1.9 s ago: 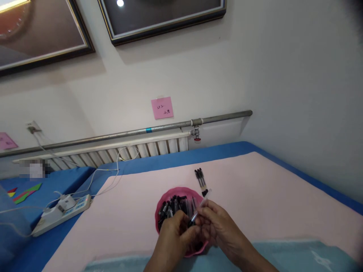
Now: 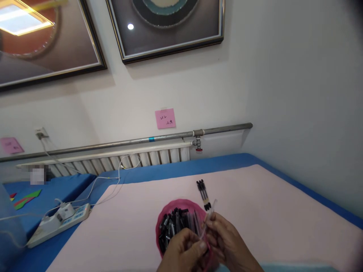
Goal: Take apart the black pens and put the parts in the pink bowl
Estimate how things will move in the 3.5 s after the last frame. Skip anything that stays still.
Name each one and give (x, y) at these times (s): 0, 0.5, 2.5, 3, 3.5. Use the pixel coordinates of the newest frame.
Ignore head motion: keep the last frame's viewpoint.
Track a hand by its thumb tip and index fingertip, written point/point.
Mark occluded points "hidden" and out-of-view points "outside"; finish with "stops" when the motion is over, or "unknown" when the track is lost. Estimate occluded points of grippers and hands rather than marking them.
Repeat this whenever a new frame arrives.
black pen with clear barrel: (208, 221) (216, 214) hidden hidden hidden
black pen with clear barrel: (206, 193) (206, 193) (206, 193) (206, 193) (200, 186)
left hand: (203, 237)/(203, 249) (185, 221)/(181, 234) (189, 256)/(193, 261) (183, 211)/(183, 219) (168, 200)/(173, 203)
right hand: (205, 218)/(209, 226) (213, 210)/(218, 218) unknown

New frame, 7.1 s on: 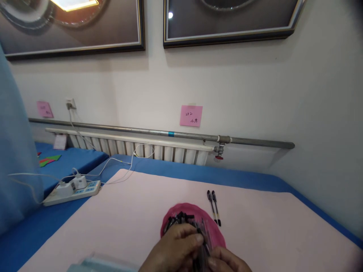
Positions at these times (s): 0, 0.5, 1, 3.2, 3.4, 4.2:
black pen with clear barrel: (205, 249) (215, 239) (225, 229) hidden hidden hidden
left hand: (202, 228)/(197, 237) (183, 207)/(177, 219) (193, 235)/(192, 242) (183, 209)/(182, 220) (163, 196)/(161, 208) (183, 223)/(183, 230)

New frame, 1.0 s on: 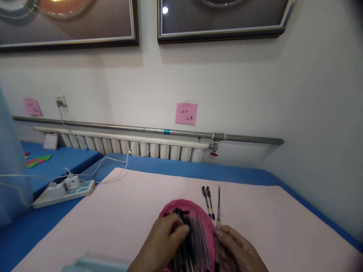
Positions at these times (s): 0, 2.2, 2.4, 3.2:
left hand: (188, 230)/(186, 236) (177, 205)/(177, 216) (158, 193)/(156, 205) (178, 219)/(178, 225)

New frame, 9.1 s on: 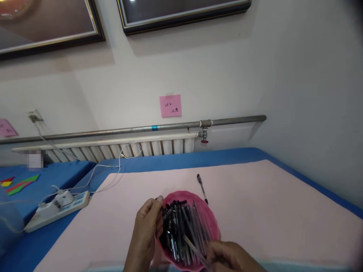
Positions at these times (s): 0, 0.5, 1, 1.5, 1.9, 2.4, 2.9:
black pen with clear barrel: hidden (213, 233) (215, 229) (217, 224) stops
left hand: (162, 194)/(155, 210) (178, 210)/(172, 222) (162, 197)/(158, 211) (212, 254)/(205, 253) (212, 242)/(215, 262) (214, 243)/(214, 258) (217, 247)/(209, 254)

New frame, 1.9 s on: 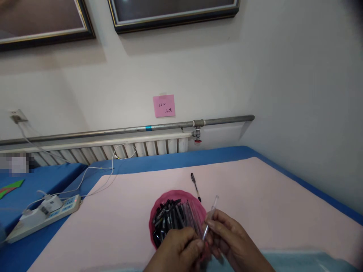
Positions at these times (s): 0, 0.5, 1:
left hand: (204, 238)/(206, 257) (206, 239)/(206, 254) (209, 242)/(201, 250)

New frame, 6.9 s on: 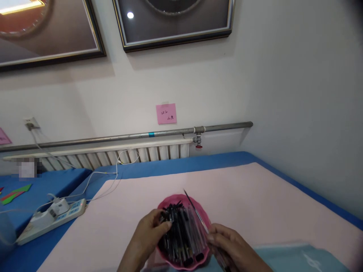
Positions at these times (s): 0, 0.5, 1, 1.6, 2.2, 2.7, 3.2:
black pen with clear barrel: (206, 230) (213, 221) (215, 223) (213, 223) (203, 234) hidden hidden
left hand: (170, 217)/(167, 219) (205, 250)/(208, 252) (209, 242)/(207, 258) (211, 238)/(205, 248) (188, 215)/(190, 218) (150, 196)/(147, 207) (168, 211)/(169, 222)
right hand: (206, 233)/(212, 244) (207, 221)/(211, 231) (211, 222)/(210, 228) (211, 220)/(208, 224) (201, 242)/(204, 248) unknown

